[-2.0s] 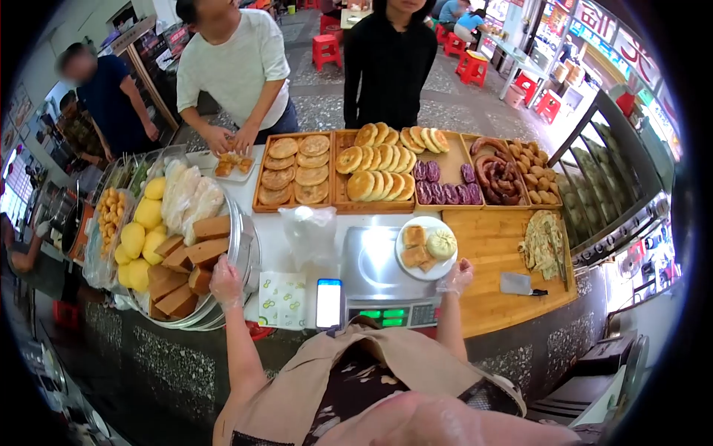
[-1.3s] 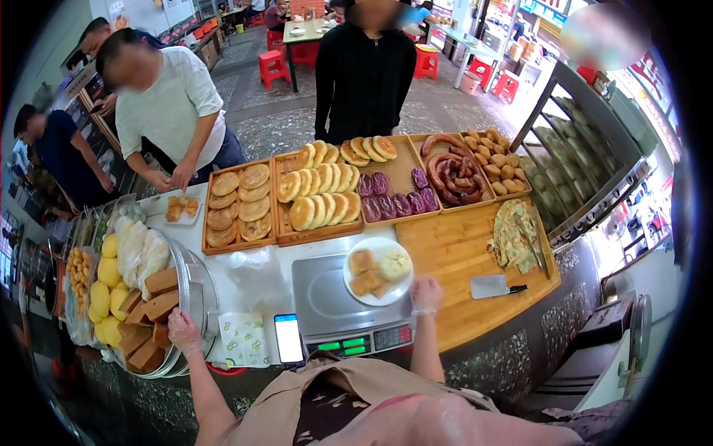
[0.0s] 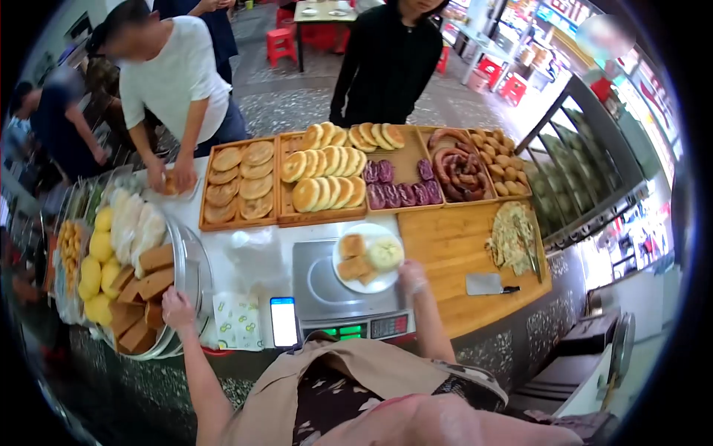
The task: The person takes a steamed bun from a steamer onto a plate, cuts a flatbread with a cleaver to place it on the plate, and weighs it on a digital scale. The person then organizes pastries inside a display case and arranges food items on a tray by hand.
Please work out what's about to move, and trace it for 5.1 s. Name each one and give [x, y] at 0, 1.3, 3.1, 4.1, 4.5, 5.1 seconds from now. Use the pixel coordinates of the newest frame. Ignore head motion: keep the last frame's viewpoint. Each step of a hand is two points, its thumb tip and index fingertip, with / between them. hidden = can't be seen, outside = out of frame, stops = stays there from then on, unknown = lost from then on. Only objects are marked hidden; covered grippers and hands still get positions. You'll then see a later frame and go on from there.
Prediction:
white rectangular plate: hidden hidden hidden [619, 230] [615, 219] [608, 268]
round browned flatbread: hidden hidden hidden hidden [619, 208] [608, 269]
right hand: [398, 268]/[393, 264] [416, 275]/[414, 273] unknown

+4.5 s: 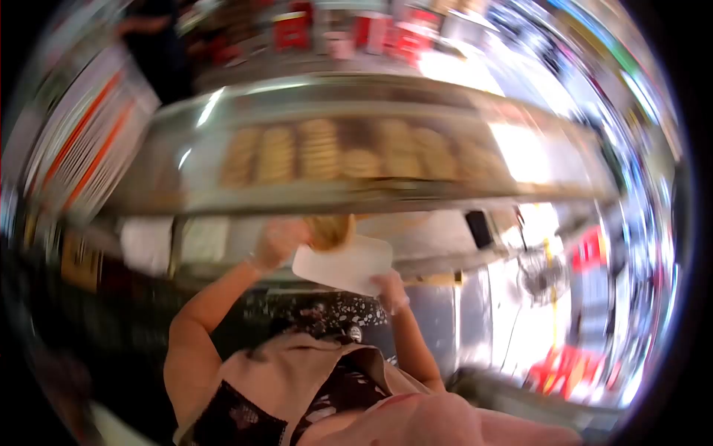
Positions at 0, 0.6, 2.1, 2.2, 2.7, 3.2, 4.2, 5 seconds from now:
white rectangular plate: [343, 263] [81, 347] [31, 225] [32, 217] [30, 204] [31, 204] [35, 198] [27, 190]
round browned flatbread: [329, 231] [82, 348] [31, 224] [32, 217] [30, 203] [31, 202] [35, 196] [27, 189]
left hand: [298, 244]/[307, 241] [112, 358]/[105, 353] [34, 242]/[33, 237] [43, 251]/[43, 248] [49, 254]/[49, 250] [46, 250]/[47, 248] [46, 248]/[47, 245] [47, 242]/[48, 239]
right hand: [370, 284]/[367, 282] [132, 324]/[131, 319] [55, 222]/[57, 217] [57, 218]/[58, 213] [51, 201]/[55, 198] [49, 200]/[53, 198] [53, 195]/[56, 193] [49, 201]/[51, 201]

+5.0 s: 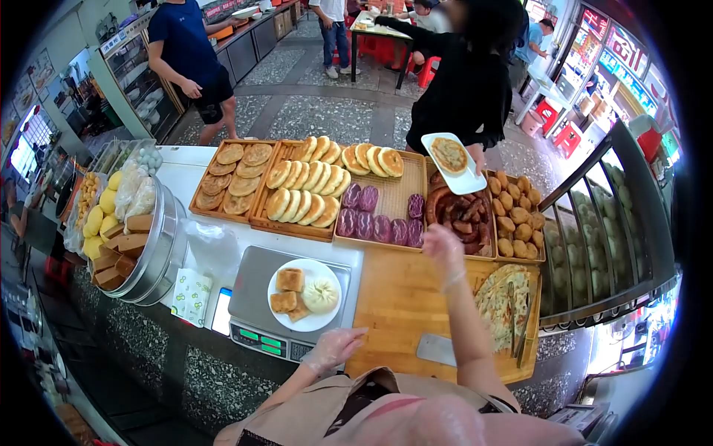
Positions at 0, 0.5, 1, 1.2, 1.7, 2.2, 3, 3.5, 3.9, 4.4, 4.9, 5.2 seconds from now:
left hand: [359, 342]/[364, 332] [383, 342]/[387, 336] [390, 365]/[393, 368] [388, 370]/[393, 375] [408, 371]/[415, 370] [423, 375]/[433, 368] [331, 343]/[304, 319] [344, 354]/[348, 358] [354, 357]/[357, 357] [311, 350]/[297, 333] [229, 331]/[217, 320] [199, 319]/[189, 305]
right hand: [440, 229]/[432, 228] [389, 302]/[359, 304] [410, 306]/[382, 291] [436, 309]/[382, 293] [474, 347]/[418, 328] [489, 367]/[433, 362] [480, 358]/[448, 353] [464, 356]/[437, 352] [464, 355]/[441, 354] [453, 335]/[431, 337] [367, 342]/[342, 337] [268, 334]/[251, 329]

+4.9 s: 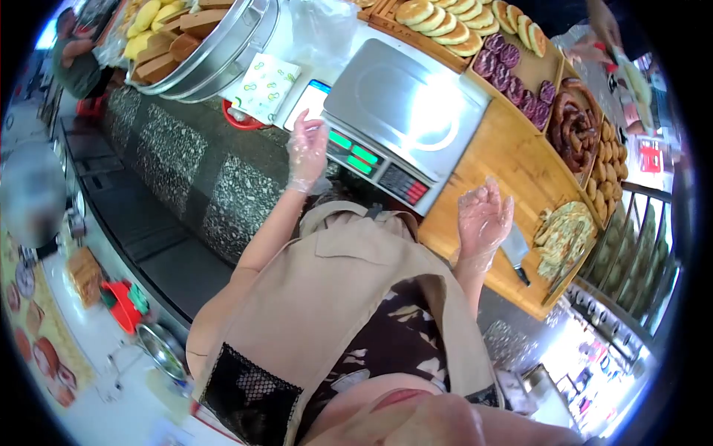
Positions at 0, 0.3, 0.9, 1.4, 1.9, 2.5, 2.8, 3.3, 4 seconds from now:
left hand: [327, 129]/[312, 111] [276, 111]/[267, 92] [298, 122]/[301, 101] [302, 139]/[294, 103] [308, 137]/[289, 100] [310, 138]/[293, 104] [309, 142]/[290, 107] [307, 141]/[291, 110] [378, 154]/[388, 129]
right hand: [511, 198]/[491, 180] [411, 140]/[386, 127] [395, 136]/[372, 118] [430, 140]/[403, 124] [434, 128]/[410, 116] [436, 133]/[413, 122] [438, 133]/[413, 123] [438, 131]/[411, 122] [447, 202]/[434, 193]

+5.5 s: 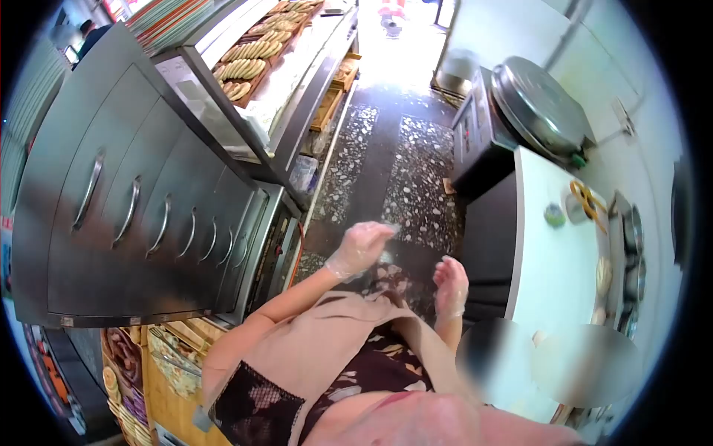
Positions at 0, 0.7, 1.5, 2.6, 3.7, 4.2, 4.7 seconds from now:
round golden pastry: hidden hidden [288, 22] [288, 22] [316, 7] [292, 34] [293, 18]
left hand: [383, 235]/[389, 232] [382, 74]/[385, 69] [392, 16]/[393, 15] [312, 32]/[305, 31] [285, 18]/[285, 21] [275, 21]/[275, 24] [285, 24]/[287, 26]
right hand: [452, 259]/[446, 258] [409, 54]/[404, 56] [409, 10]/[407, 13] [331, 2]/[331, 6] [315, 4]/[313, 7] [296, 30]/[293, 32] [295, 10]/[293, 11]

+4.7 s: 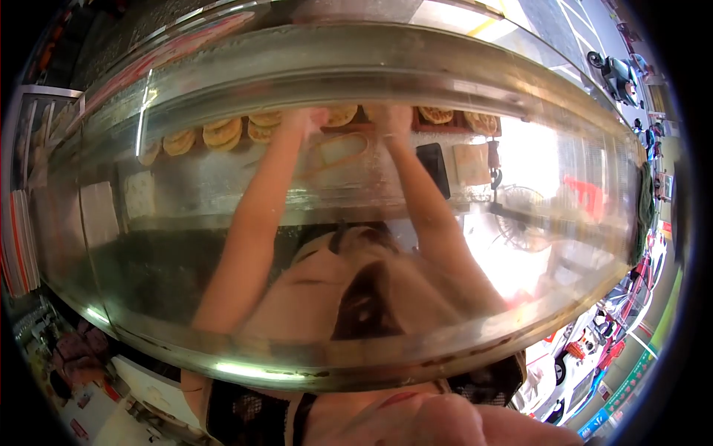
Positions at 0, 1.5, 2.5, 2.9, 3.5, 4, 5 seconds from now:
left hand: [319, 99]/[322, 103] [382, 106]/[380, 101] [382, 98]/[382, 95] [373, 104]/[374, 109] [339, 155]/[342, 165] [291, 228]/[297, 230] [276, 216]/[279, 213]
right hand: [370, 98]/[375, 92] [385, 112]/[385, 116] [381, 96]/[381, 87] [390, 83]/[387, 77] [387, 66]/[388, 65] [379, 43]/[381, 44] unknown

